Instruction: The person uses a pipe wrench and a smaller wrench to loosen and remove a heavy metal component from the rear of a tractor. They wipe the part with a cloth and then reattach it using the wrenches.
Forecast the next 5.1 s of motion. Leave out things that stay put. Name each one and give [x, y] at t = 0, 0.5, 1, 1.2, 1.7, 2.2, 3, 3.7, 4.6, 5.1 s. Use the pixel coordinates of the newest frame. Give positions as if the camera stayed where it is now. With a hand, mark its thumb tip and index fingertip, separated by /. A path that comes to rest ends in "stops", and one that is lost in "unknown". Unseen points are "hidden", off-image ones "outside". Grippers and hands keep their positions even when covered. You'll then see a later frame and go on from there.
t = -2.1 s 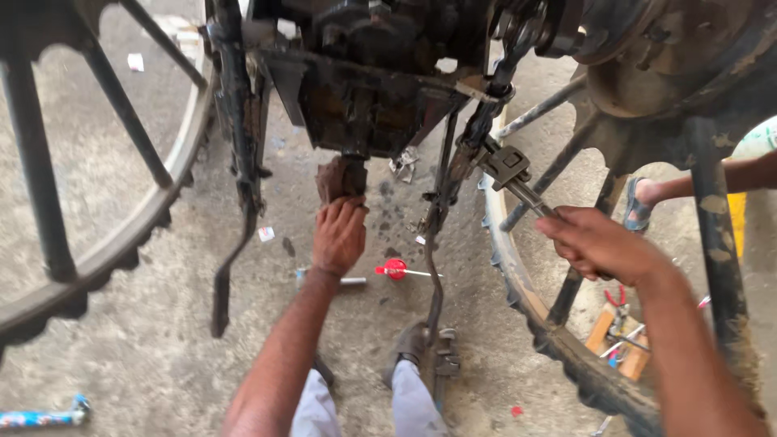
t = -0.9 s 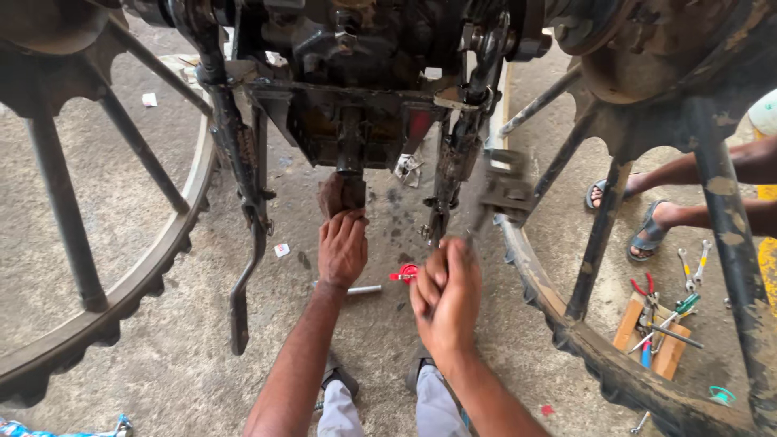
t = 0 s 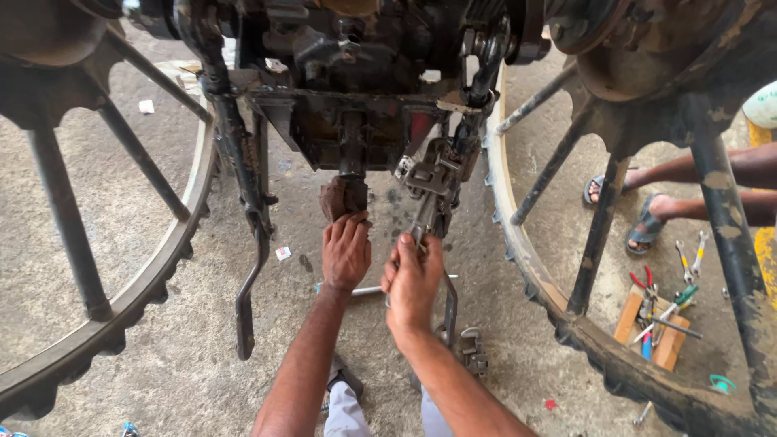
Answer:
steel pipe wrench: [429, 200] [460, 212] [507, 195] [533, 178] [545, 134] [528, 145] [529, 171] [517, 169] [416, 199] [436, 287]
black hitch arm with lift rod: [444, 221] [444, 221] [479, 221] [485, 213] [493, 208] [466, 211] [446, 217] [443, 216] [438, 225] [442, 224]
right hand: [404, 241]/[403, 246] [471, 249]/[470, 248] [554, 234]/[551, 213] [594, 205]/[581, 185] [571, 102]/[576, 83] [574, 117]/[561, 99] [549, 213]/[561, 223] [550, 204]/[563, 207] [383, 201]/[381, 201] [440, 290]/[438, 308]

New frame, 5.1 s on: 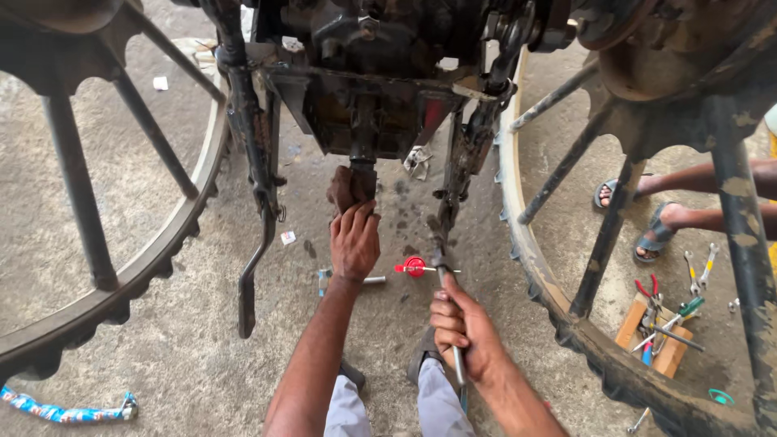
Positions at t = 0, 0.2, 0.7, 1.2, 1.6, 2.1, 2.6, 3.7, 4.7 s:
steel pipe wrench: [444, 273] [422, 240] [426, 187] [508, 209] [441, 192] [448, 182] [483, 191] [557, 132] [456, 300]
black hitch arm with lift rod: [449, 204] [449, 204] [449, 204] [449, 204] [449, 204] [449, 204] [449, 204] [497, 194] [459, 204]
left hand: [375, 225]/[377, 217] [374, 225]/[377, 217] [378, 226]/[377, 215] [383, 226]/[385, 217] [384, 229]/[383, 216] [384, 226]/[381, 213] [383, 222]/[383, 214] [382, 220]/[385, 211] [389, 218]/[396, 209]
right hand: [448, 276]/[445, 295] [421, 266]/[417, 279] [413, 191]/[401, 198] [526, 246]/[521, 268] [419, 209]/[415, 228] [424, 198]/[420, 212] [483, 223]/[482, 235] [607, 114]/[608, 92] [467, 345]/[464, 350]

